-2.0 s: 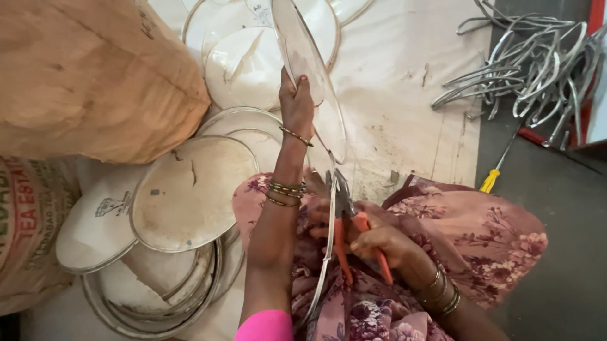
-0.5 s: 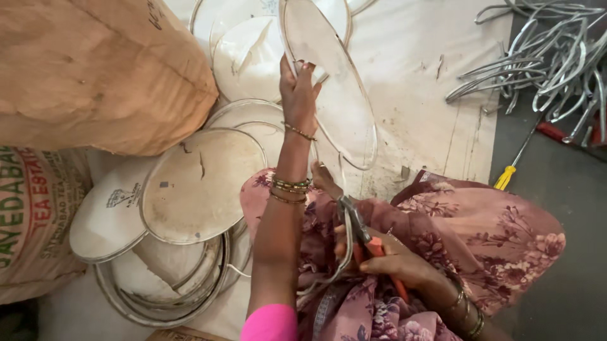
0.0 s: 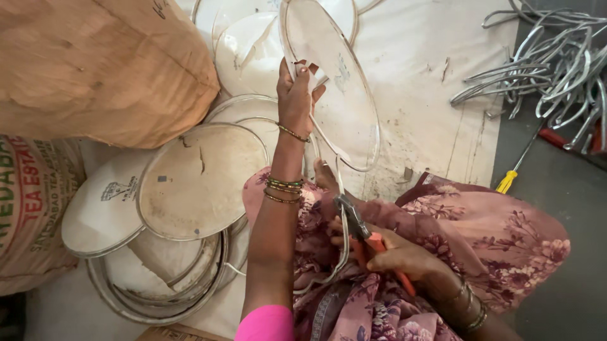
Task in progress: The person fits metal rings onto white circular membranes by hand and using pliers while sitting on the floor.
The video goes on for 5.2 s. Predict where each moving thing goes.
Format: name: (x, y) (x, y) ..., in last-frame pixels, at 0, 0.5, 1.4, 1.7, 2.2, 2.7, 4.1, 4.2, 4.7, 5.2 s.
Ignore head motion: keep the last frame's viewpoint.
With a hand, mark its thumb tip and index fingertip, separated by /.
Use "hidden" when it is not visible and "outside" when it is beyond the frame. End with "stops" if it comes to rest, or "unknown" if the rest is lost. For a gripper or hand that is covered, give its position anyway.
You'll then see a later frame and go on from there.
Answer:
torn white drumhead with blue stamp: (334, 83) (336, 85) (368, 57) (374, 59) (378, 57) (410, 48) (304, 63) (303, 63) (225, 50) (330, 64)
silver metal rim strip: (340, 265) (343, 266) (356, 262) (357, 253) (360, 249) (376, 260) (335, 260) (336, 260) (355, 283) (342, 231)
red-handled pliers: (365, 242) (368, 221) (372, 200) (373, 194) (374, 191) (394, 200) (354, 219) (354, 220) (356, 215) (359, 174)
left hand: (306, 70)/(301, 55) (309, 71)/(305, 57) (354, 67)/(345, 63) (359, 54)/(352, 56) (359, 46)/(353, 50) (421, 62)/(412, 58) (255, 134)/(266, 107) (257, 134)/(266, 104) (160, 111)/(198, 49) (215, 56)/(236, 39)
right hand: (370, 267)/(339, 226) (376, 240)/(365, 210) (367, 212)/(357, 200) (368, 209)/(364, 197) (370, 205)/(364, 194) (391, 215)/(371, 185) (356, 237)/(345, 199) (354, 236)/(347, 209) (345, 242)/(332, 195) (365, 183)/(356, 159)

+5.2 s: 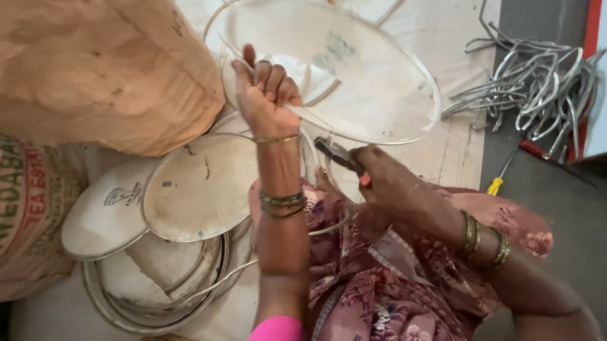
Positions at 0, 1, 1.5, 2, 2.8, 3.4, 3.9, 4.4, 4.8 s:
torn white drumhead with blue stamp: (332, 71) (332, 74) (346, 82) (326, 111) (358, 52) (280, 61) (300, 96) stops
silver metal rim strip: (341, 223) (343, 226) (326, 272) (324, 222) (276, 244) (333, 239) (363, 205) (365, 123) (376, 127)
red-handled pliers: (357, 170) (367, 187) (354, 206) (346, 190) (371, 202) (368, 206) (416, 179) (425, 128) (487, 170)
left hand: (231, 64)/(251, 49) (314, 62)/(343, 50) (321, 88)/(350, 86) (285, 84)/(306, 86) (360, 65)/(354, 63) (268, 90)/(255, 88) (385, 190)/(383, 161) (360, 139)/(360, 134) (375, 134)/(374, 131)
right hand: (362, 178)/(354, 157) (356, 203)/(361, 198) (351, 209)/(348, 222) (335, 194)/(345, 188) (353, 192)/(358, 193) (353, 220)/(355, 223) (394, 184)/(391, 187) (425, 154)/(424, 144) (422, 124)/(440, 102)

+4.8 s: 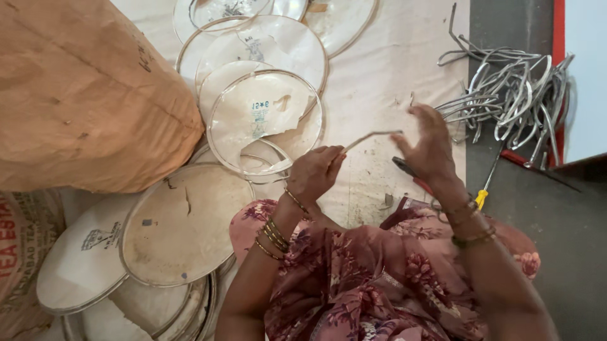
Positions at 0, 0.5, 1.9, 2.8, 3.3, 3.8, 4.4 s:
silver metal rim strip: (346, 149) (366, 163) (378, 162) (418, 126) (402, 150) (415, 139) (391, 177)
left hand: (346, 156)/(345, 153) (375, 168)/(363, 164) (403, 179)/(404, 176) (385, 131)/(380, 124) (381, 121)/(395, 107) (394, 167)/(375, 136) (381, 187)/(365, 185)
right hand: (394, 140)/(409, 117) (385, 167)/(386, 169) (403, 187)/(408, 145) (454, 155)/(430, 155) (430, 137)/(402, 112) (434, 142)/(413, 118) (374, 202)/(385, 154)

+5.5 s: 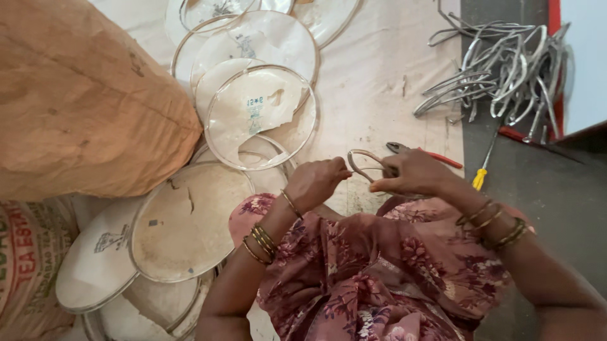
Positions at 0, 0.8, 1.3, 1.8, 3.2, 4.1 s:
torn white drumhead with blue stamp: (260, 117) (260, 117) (260, 117) (260, 117) (260, 117) (275, 123)
silver metal rim strip: (368, 165) (376, 169) (357, 165) (344, 174) hidden hidden
yellow-handled screwdriver: (484, 168) (484, 168) (484, 168) (484, 168) (484, 168) (491, 178)
left hand: (351, 173)/(339, 175) (360, 159)/(358, 154) (359, 156)/(357, 146) (361, 171)/(348, 151) (238, 133)/(251, 128) (306, 174)/(298, 169)
right hand: (372, 190)/(395, 182) (367, 168)/(365, 177) (350, 189)/(366, 148) (347, 192)/(354, 179) (507, 66)/(534, 58) (488, 173)/(496, 170)

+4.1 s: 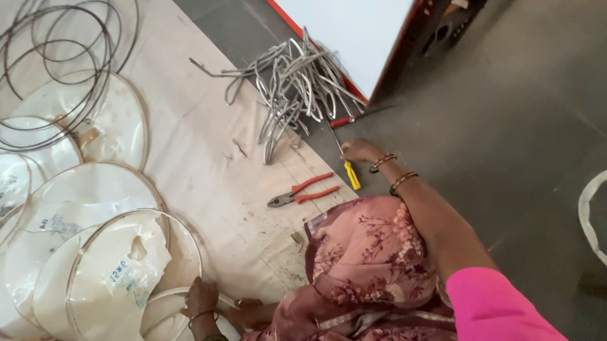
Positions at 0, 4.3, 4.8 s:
torn white drumhead with blue stamp: (133, 279) (217, 243) (225, 253)
yellow-handled screwdriver: (345, 160) (404, 169) (403, 170)
left hand: (214, 280)/(203, 281) (146, 296)/(145, 287) (143, 284)/(142, 273)
right hand: (340, 159)/(343, 151) (405, 169)/(399, 182) (404, 169)/(398, 183)

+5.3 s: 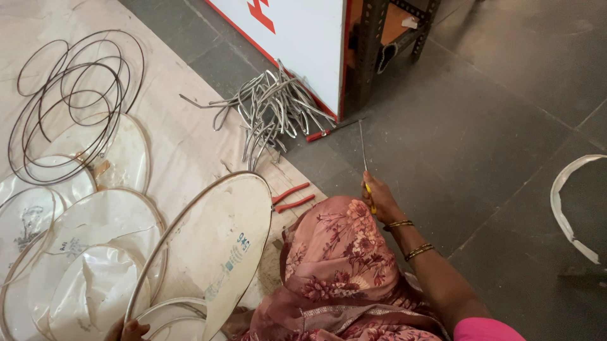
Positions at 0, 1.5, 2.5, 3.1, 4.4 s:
torn white drumhead with blue stamp: (204, 265) (188, 262) (204, 232) (185, 239) (169, 277)
yellow-handled screwdriver: (366, 172) (237, 171) (248, 141) (237, 208) (194, 216)
left hand: (135, 305)/(136, 299) (128, 306)/(120, 298) (153, 324)/(142, 314) (184, 305)/(177, 298) (120, 270)/(113, 267)
right hand: (367, 173)/(363, 186) (235, 182)/(233, 189) (234, 149)/(234, 150) (206, 197)/(203, 194) (206, 228)/(212, 222)

